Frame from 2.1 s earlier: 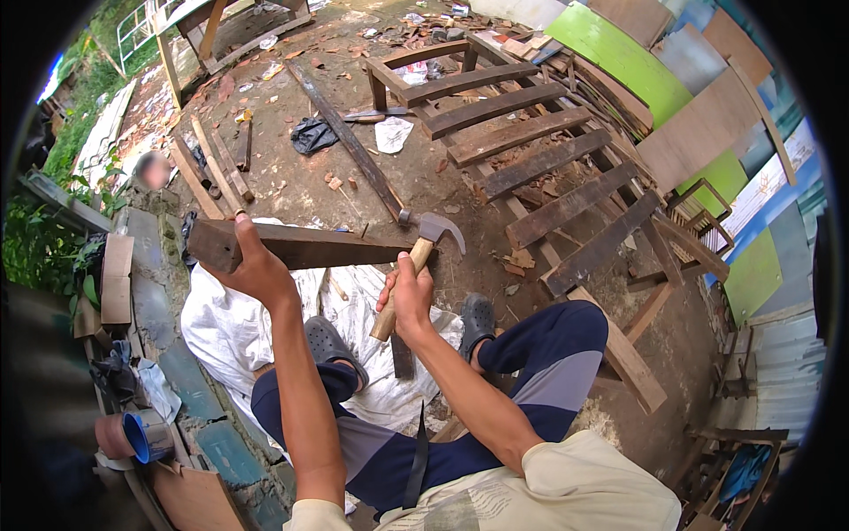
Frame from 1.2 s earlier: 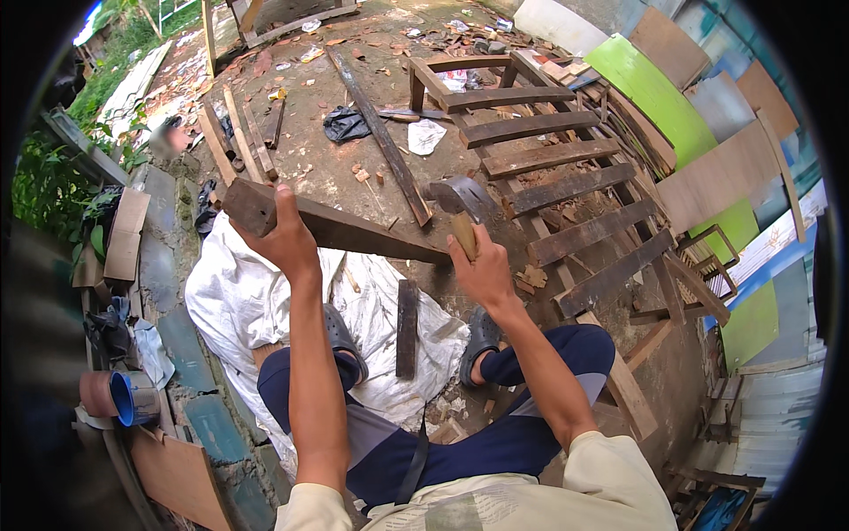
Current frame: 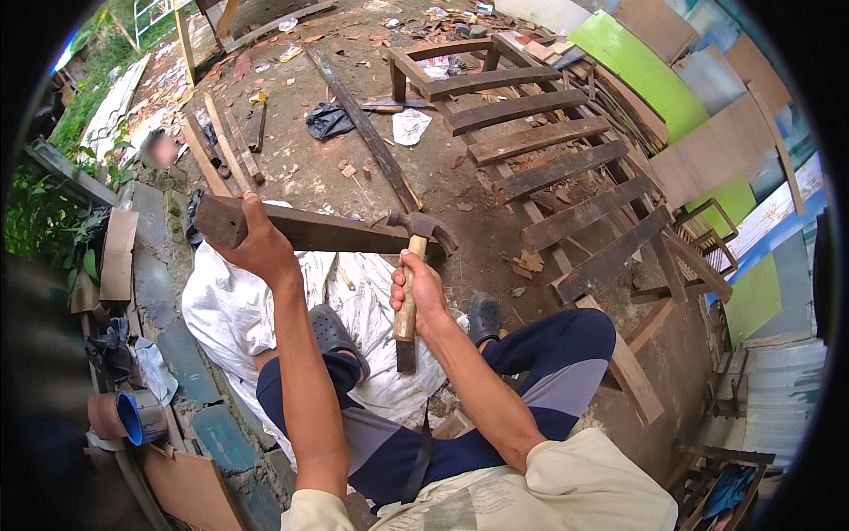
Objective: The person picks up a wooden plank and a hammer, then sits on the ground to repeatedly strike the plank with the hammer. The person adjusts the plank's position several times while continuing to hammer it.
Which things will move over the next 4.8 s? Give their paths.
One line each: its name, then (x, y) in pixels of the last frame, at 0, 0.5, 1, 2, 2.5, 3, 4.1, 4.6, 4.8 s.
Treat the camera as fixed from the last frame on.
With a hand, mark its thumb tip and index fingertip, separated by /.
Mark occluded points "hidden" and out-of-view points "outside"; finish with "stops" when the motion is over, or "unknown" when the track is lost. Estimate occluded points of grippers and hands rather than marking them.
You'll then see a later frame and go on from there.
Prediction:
long dark wooden plank: (325, 234) (332, 231) (328, 232) (316, 245) (317, 235) (321, 235) (319, 245) (327, 246) (335, 248)
claw hammer with wooden handle: (415, 262) (416, 263) (429, 261) (415, 265) (424, 224) (436, 217) (456, 252) (457, 254) (456, 264)
left hand: (249, 194)/(223, 198) (257, 186)/(232, 192) (258, 191)/(229, 198) (235, 221)/(223, 220) (251, 200)/(224, 207) (251, 197)/(225, 210) (235, 234)/(220, 220) (216, 242)/(214, 224) (232, 247)/(231, 223)
right hand: (404, 250)/(402, 264) (404, 253)/(399, 268) (424, 246)/(417, 259) (400, 258)/(395, 274) (412, 234)/(423, 240) (429, 228)/(440, 221) (447, 262)/(461, 271) (445, 250)/(447, 266) (442, 254)/(443, 267)

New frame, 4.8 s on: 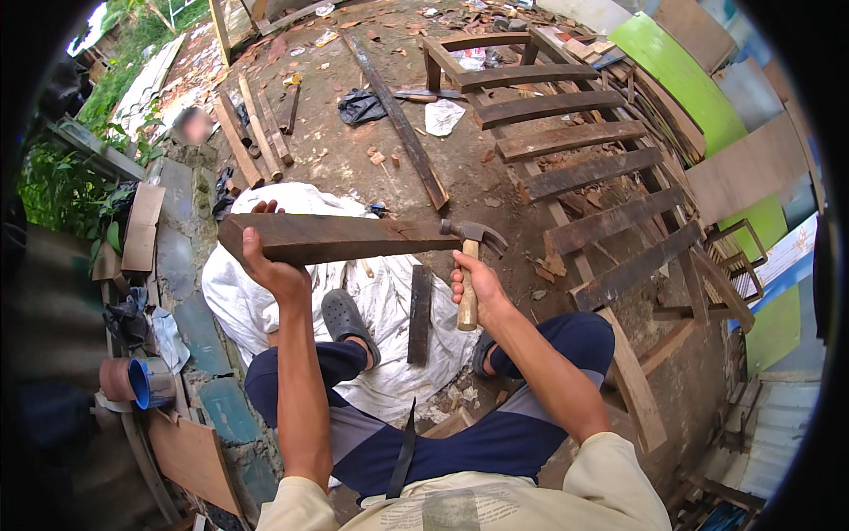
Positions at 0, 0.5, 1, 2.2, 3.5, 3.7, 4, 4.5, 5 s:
long dark wooden plank: (345, 236) (344, 235) (344, 233) (340, 224) (333, 216) (342, 210) (341, 211) (348, 218) (349, 219)
claw hammer with wooden handle: (470, 262) (479, 254) (456, 249) (443, 241) (462, 196) (452, 206) (455, 194) (471, 240) (434, 240)
left hand: (242, 230)/(244, 207) (242, 228)/(242, 214) (235, 226)/(238, 213) (249, 204)/(250, 198) (289, 182)/(264, 180) (293, 174)/(265, 172) (295, 176)/(262, 174) (283, 182)/(258, 181) (283, 187)/(253, 181)
right hand: (456, 249)/(456, 263) (459, 240)/(458, 252) (439, 238)/(441, 250) (423, 242)/(427, 250) (445, 215)/(457, 201) (456, 226)/(466, 216) (443, 214)/(455, 202) (448, 238)/(451, 244) (419, 242)/(422, 247)

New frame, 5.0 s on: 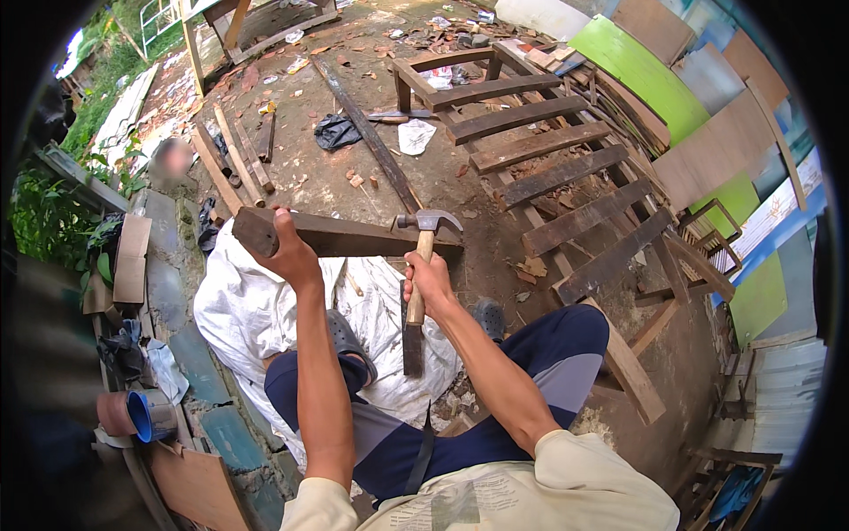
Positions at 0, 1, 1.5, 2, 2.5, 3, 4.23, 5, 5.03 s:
long dark wooden plank: (345, 238) (344, 239) (348, 237) (386, 222) (412, 237) (406, 257) (398, 255) (396, 265) (397, 263)
claw hammer with wooden handle: (423, 254) (428, 223) (457, 261) (451, 259) (513, 278) (477, 282) (486, 251) (495, 246) (499, 248)
left hand: (282, 211)/(252, 206) (273, 211)/(257, 208) (280, 211)/(259, 206) (322, 180)/(298, 169) (343, 182)/(315, 169) (315, 204)/(297, 205) (329, 215)/(310, 213) (328, 226)/(310, 230) (331, 223)/(313, 227)
right hand: (409, 256)/(412, 261) (434, 245)/(442, 230) (438, 257)/(440, 265) (433, 261)/(437, 267) (497, 280)/(499, 287) (463, 286)/(469, 295) (485, 267)/(493, 255) (477, 259)/(485, 246) (480, 261)/(488, 250)

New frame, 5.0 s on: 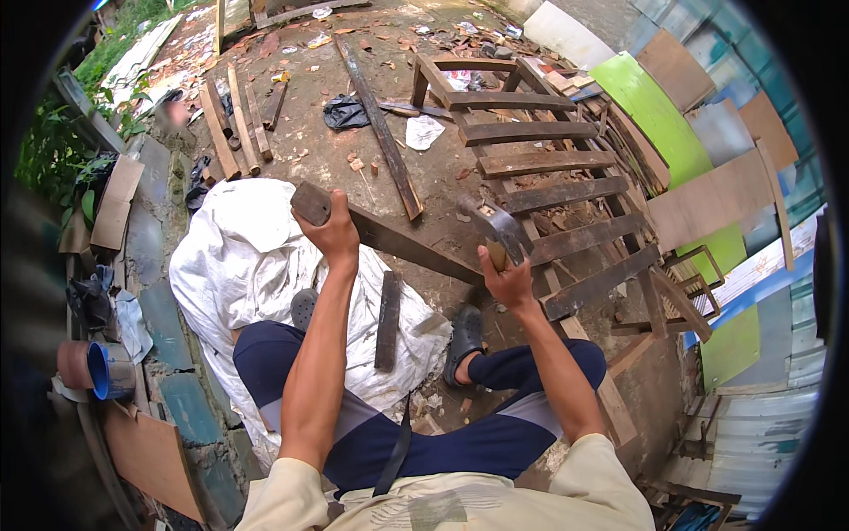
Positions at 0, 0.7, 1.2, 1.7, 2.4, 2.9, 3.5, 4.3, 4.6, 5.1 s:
long dark wooden plank: (395, 243) (376, 262) (412, 288) (422, 282) (412, 291) (410, 289) (410, 288) (399, 289) stops
claw hammer with wooden handle: (497, 247) (481, 257) (459, 285) (454, 281) (434, 286) (434, 269) (428, 281) (416, 262) (401, 249) (404, 244)
left hand: (336, 190)/(315, 192) (279, 229)/(273, 243) (302, 277)/(309, 286) (347, 274)/(325, 287) (370, 307)/(348, 292) (371, 302)/(353, 289) stops
right hand: (477, 257)/(486, 248) (467, 261)/(471, 271) (450, 293)/(458, 303) (443, 290)/(453, 298) (426, 292)/(437, 296) (426, 271)/(437, 281) (426, 284)/(435, 287) (413, 264)/(428, 266) (402, 251)/(419, 251) (404, 242)/(428, 246)

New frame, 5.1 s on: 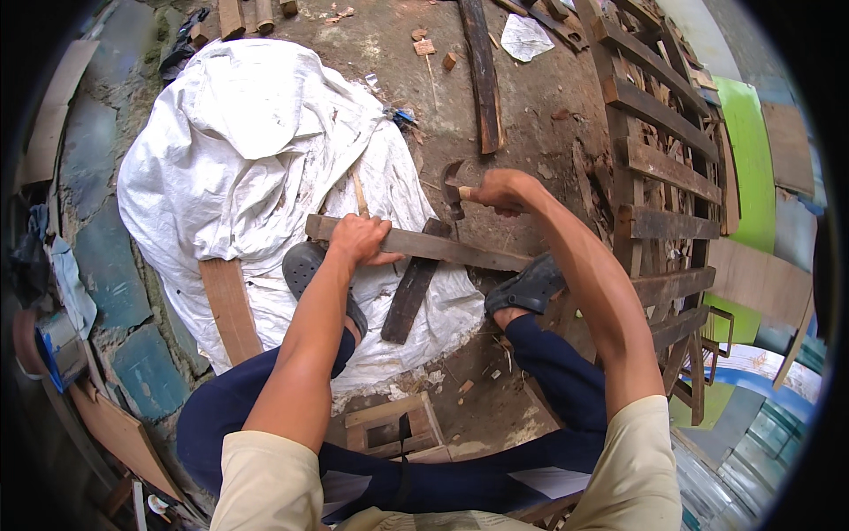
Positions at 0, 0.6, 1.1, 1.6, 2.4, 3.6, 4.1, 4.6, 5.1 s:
claw hammer with wooden handle: (464, 192) (444, 191) (433, 194) (477, 219) (494, 249) (487, 203) (486, 223) (479, 221) (442, 190)
right hand: (466, 190)/(496, 208) (451, 192)/(461, 190) (442, 207)/(450, 202) (474, 237)/(490, 236) (486, 260)/(495, 260) (489, 222)/(496, 213) (479, 242)/(488, 226) (479, 240)/(490, 221) (451, 214)/(461, 202)

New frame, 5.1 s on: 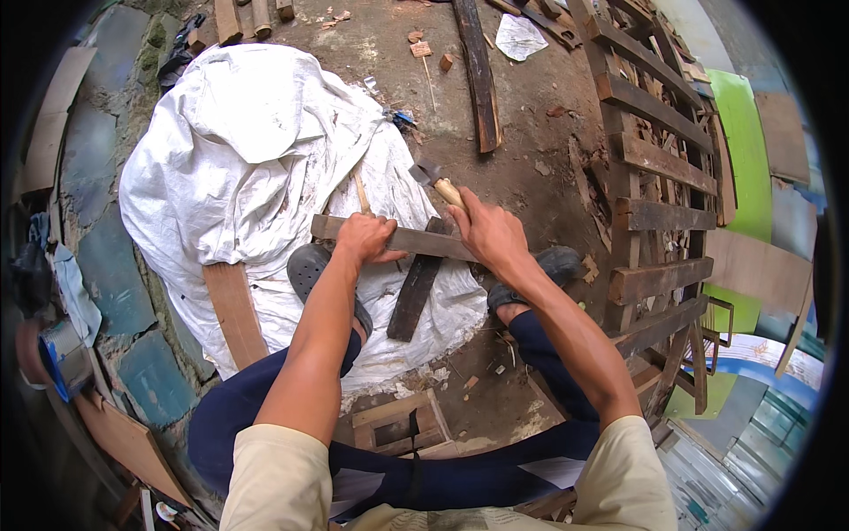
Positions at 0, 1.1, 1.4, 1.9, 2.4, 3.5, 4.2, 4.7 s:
long dark wooden plank: (435, 244) (440, 245) (443, 245) (460, 247) (470, 241) (458, 251) (465, 235) (470, 223)
claw hammer with wooden handle: (446, 190) (492, 236) (487, 211) (522, 238) (569, 337) (536, 307) (572, 319) (559, 324)
left hand: (406, 255)/(385, 230) (411, 256)/(389, 230) (405, 254)/(383, 229) (404, 254)/(378, 228) (406, 225)/(370, 211) (404, 263)/(383, 224) (412, 219)/(381, 208) (407, 197)/(377, 199)
right hand: (455, 213)/(465, 201) (490, 234)/(497, 227) (486, 226)/(493, 220) (525, 251)/(525, 260) (572, 350)/(564, 347) (542, 328)/(548, 314) (577, 344)/(578, 331) (565, 346)/(567, 333)

